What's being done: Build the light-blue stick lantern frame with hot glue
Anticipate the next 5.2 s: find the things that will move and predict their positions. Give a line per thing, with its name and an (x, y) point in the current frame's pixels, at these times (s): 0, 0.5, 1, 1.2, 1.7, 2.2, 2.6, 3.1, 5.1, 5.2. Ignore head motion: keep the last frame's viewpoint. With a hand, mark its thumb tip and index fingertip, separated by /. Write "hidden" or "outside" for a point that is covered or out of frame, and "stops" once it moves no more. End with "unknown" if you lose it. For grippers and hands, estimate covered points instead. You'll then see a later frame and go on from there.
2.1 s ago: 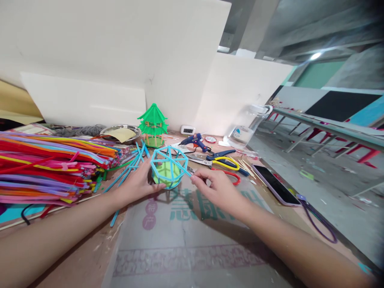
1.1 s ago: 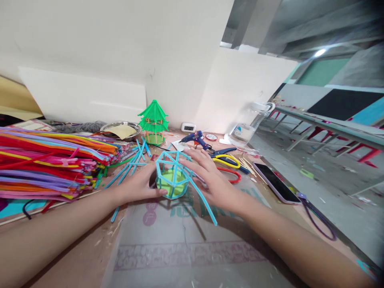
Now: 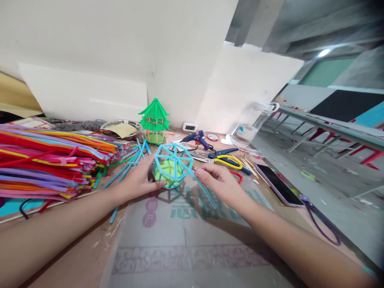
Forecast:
light-blue stick lantern frame with green base: (172, 166) (173, 167) (173, 167) (173, 167) (169, 164) (167, 162) (167, 162) (166, 161) (173, 168) (173, 170)
scissors with red and yellow handles: (221, 162) (221, 162) (221, 162) (221, 162) (221, 162) (219, 164) (218, 164) (220, 163) (209, 162) (209, 162)
long light-blue stick: (199, 182) (199, 187) (199, 187) (200, 184) (197, 171) (195, 164) (195, 164) (195, 163) (192, 142) (196, 144)
left hand: (168, 182)/(167, 152) (168, 184)/(167, 150) (168, 184)/(167, 150) (168, 183)/(167, 150) (166, 174)/(163, 152) (163, 168)/(163, 150) (163, 169)/(163, 150) (163, 168)/(163, 151) (159, 170)/(163, 157) (160, 170)/(164, 157)
right hand: (196, 169)/(201, 183) (190, 177)/(192, 188) (194, 172)/(193, 187) (191, 175)/(193, 187) (219, 148)/(219, 150) (212, 153)/(217, 166) (208, 160)/(208, 161) (213, 159)/(220, 167) (203, 169)/(205, 154) (202, 170)/(205, 154)

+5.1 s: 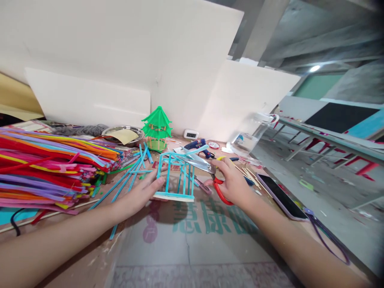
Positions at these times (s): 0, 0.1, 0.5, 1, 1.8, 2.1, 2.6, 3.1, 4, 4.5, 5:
light-blue stick lantern frame with green base: (176, 178) (176, 180) (177, 184) (178, 186) (176, 178) (176, 179) (177, 180) (177, 180) (177, 179) (178, 179) (181, 180)
long light-blue stick: (196, 151) (199, 153) (205, 163) (201, 167) hidden hidden hidden hidden hidden hidden hidden
left hand: (161, 179)/(165, 165) (163, 179)/(166, 166) (168, 184)/(171, 167) (167, 186)/(172, 166) (174, 195)/(171, 163) (172, 197)/(171, 167) (156, 179)/(157, 163) (168, 211)/(179, 210) (163, 194)/(156, 193) (164, 197)/(161, 193) (167, 196)/(163, 196)
right hand: (206, 179)/(208, 163) (205, 180)/(208, 163) (204, 183)/(208, 163) (204, 185)/(209, 162) (213, 175)/(210, 163) (212, 174)/(209, 163) (211, 174)/(209, 164) (211, 174)/(208, 164) (192, 197)/(188, 188) (185, 199)/(185, 198) (187, 198)/(186, 199)

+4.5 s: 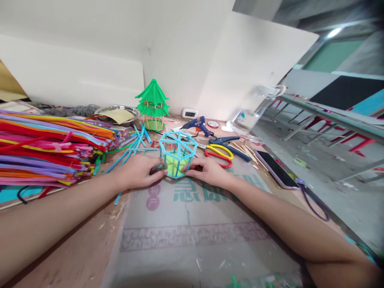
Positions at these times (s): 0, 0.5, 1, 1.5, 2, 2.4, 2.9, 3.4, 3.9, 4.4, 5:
left hand: (165, 173)/(161, 170) (167, 172)/(164, 172) (166, 169)/(162, 170) (166, 168)/(161, 171) (165, 166)/(159, 169) (161, 159)/(155, 164) (161, 163)/(160, 165) (163, 164)/(158, 168) (162, 164)/(158, 168) (163, 164)/(159, 168) (166, 168)/(164, 166)
right hand: (185, 174)/(184, 174) (187, 173)/(185, 174) (191, 165)/(192, 169) (189, 171)/(191, 164) (204, 150)/(203, 158) (211, 143)/(212, 148) (195, 161)/(187, 157) (192, 163)/(190, 166) (191, 164)/(189, 164) (197, 161)/(196, 168) (205, 159)/(203, 163)

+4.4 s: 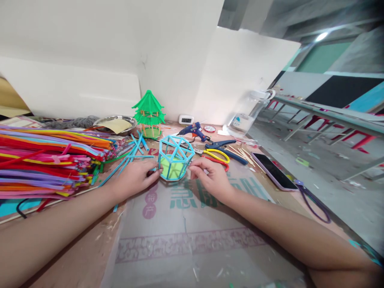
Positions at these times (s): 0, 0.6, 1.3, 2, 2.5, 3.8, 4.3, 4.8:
small pink-handled thread snips: hidden hidden hidden hidden hidden (228, 122) (187, 170) (189, 171)
left hand: (160, 171)/(155, 175) (162, 175)/(160, 173) (163, 177)/(160, 175) (160, 172)/(158, 172) (157, 167)/(157, 166) stops
right hand: (191, 167)/(191, 174) (197, 165)/(195, 169) (187, 171)/(186, 175) (211, 147)/(208, 150) unknown

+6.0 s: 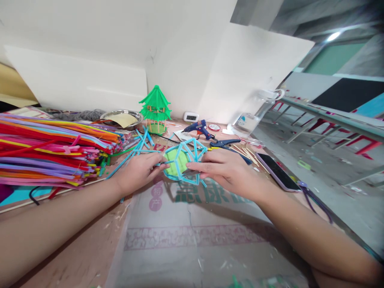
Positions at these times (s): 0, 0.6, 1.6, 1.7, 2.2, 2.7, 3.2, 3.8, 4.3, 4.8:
light-blue stick lantern frame with green base: (184, 162) (184, 163) (185, 165) (185, 164) (184, 160) (184, 161) (183, 160) (173, 152) (174, 152) (174, 157)
small pink-handled thread snips: (195, 170) hidden hidden hidden (198, 166) (195, 170) (196, 169) (200, 146) stops
left hand: (165, 166)/(165, 166) (165, 166)/(166, 165) (166, 166)/(168, 164) (166, 166)/(167, 164) (166, 166)/(166, 165) (166, 166)/(166, 165) (167, 167)/(166, 166) (167, 164)/(163, 168) (167, 163)/(160, 168) (166, 165)/(155, 169)
right hand: (202, 174)/(188, 166) (199, 176)/(186, 169) (196, 179)/(185, 171) (197, 179)/(186, 170) (205, 169)/(192, 159) (200, 174)/(188, 166) (203, 171)/(190, 163) (206, 148)/(202, 144) stops

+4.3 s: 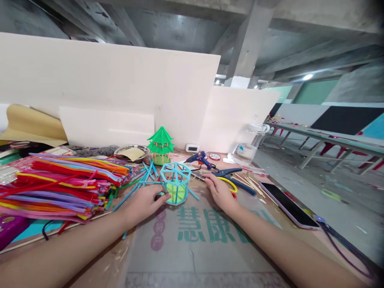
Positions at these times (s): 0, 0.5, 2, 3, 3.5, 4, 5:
light-blue stick lantern frame with green base: (176, 183) (176, 188) (182, 189) (183, 187) (182, 186) (180, 185) (182, 180)
small pink-handled thread snips: (202, 178) (200, 177) hidden (206, 182) (205, 182) (202, 187) (194, 201)
left hand: (169, 194)/(163, 200) (168, 197)/(158, 201) (181, 214)/(181, 219) (174, 196)/(168, 201) (175, 193)/(169, 201) (172, 190)/(167, 199) (179, 208)/(181, 211)
right hand: (206, 179)/(201, 176) (206, 178)/(201, 176) (200, 205)/(199, 188) (198, 186)/(195, 177) (195, 189)/(194, 186) unknown

